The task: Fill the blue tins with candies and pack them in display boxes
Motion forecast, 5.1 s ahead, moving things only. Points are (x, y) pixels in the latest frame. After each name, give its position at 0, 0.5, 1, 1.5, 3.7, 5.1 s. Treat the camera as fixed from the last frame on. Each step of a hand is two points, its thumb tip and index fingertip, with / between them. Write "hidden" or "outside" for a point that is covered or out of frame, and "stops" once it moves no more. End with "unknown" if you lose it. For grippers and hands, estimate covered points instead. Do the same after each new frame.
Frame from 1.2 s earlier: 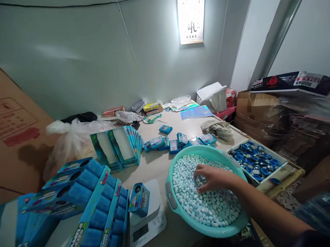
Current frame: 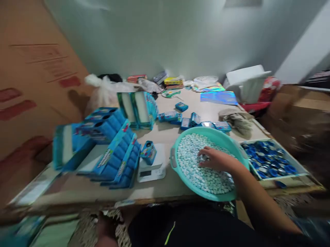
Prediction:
black smartphone: hidden outside (178, 145) (183, 144) (179, 150) (183, 151)
right hand: (200, 166)/(198, 159) (200, 160)/(198, 156) (185, 162)/(182, 147) (187, 162)/(187, 153) (185, 174)/(183, 162) (191, 159)/(186, 161)

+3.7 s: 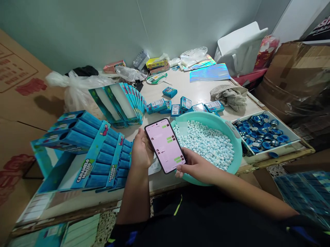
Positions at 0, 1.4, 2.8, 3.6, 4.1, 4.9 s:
right hand: (173, 170)/(172, 156) (176, 156)/(174, 155) (173, 164)/(173, 156) (175, 165)/(173, 157) (175, 166)/(175, 158) (175, 170)/(173, 159)

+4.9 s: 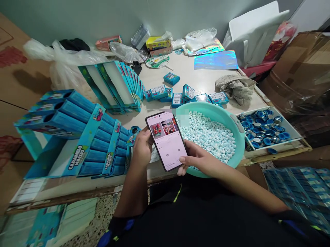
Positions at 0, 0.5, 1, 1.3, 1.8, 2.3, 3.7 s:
black smartphone: (167, 141) (167, 143) (170, 139) (181, 128) (184, 125) (179, 127) (176, 128)
left hand: (151, 128)/(157, 129) (148, 129)/(154, 132) (150, 126)/(173, 129) (165, 111)/(186, 114) (167, 116)/(181, 114) (163, 113)/(179, 112) (163, 117)/(174, 112)
right hand: (176, 162)/(173, 149) (179, 172)/(171, 150) (174, 170)/(170, 144) (178, 151)/(178, 133) (194, 130)/(194, 121) (190, 130)/(188, 122) (194, 150)/(197, 140)

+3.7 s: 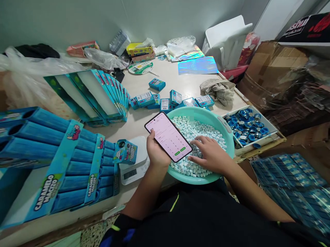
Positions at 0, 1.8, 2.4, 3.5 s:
right hand: (189, 157)/(190, 146) (200, 138)/(198, 139) (199, 138)/(197, 139) (198, 140)/(197, 140)

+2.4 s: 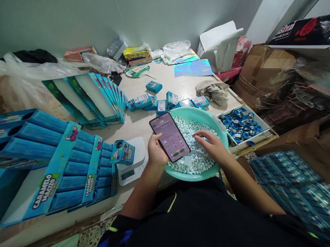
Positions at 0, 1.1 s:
black smartphone: (170, 137) (162, 142)
left hand: (161, 133)/(163, 123) (139, 128)/(165, 124)

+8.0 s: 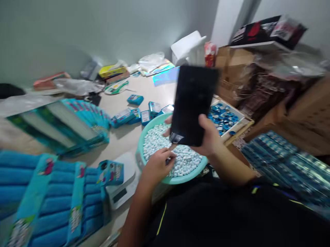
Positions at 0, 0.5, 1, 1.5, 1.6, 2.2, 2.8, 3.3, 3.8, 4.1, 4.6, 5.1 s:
black smartphone: (193, 106) (178, 121) (176, 123) (183, 121) (183, 122) (188, 124) (194, 120) (192, 119) (193, 119) (190, 121) stops
left hand: (174, 158)/(177, 159) (178, 159)/(178, 157) (179, 162)/(180, 157) (177, 159)/(177, 159) (175, 158)/(177, 159) (180, 160)/(180, 158) (150, 158)/(151, 154) (102, 169)/(104, 166) (107, 164)/(108, 161) (108, 164)/(109, 163) (171, 157)/(169, 151) (176, 160)/(177, 159)
right hand: (188, 110)/(165, 119) (180, 114)/(164, 123) (181, 119)/(164, 127) (196, 112)/(172, 116) (198, 113)/(176, 116) (200, 113)/(179, 117) (204, 111)/(186, 115) (202, 111)/(186, 112) (206, 111)/(183, 111) (203, 112)/(180, 115) (202, 112)/(181, 114) (202, 114)/(183, 117)

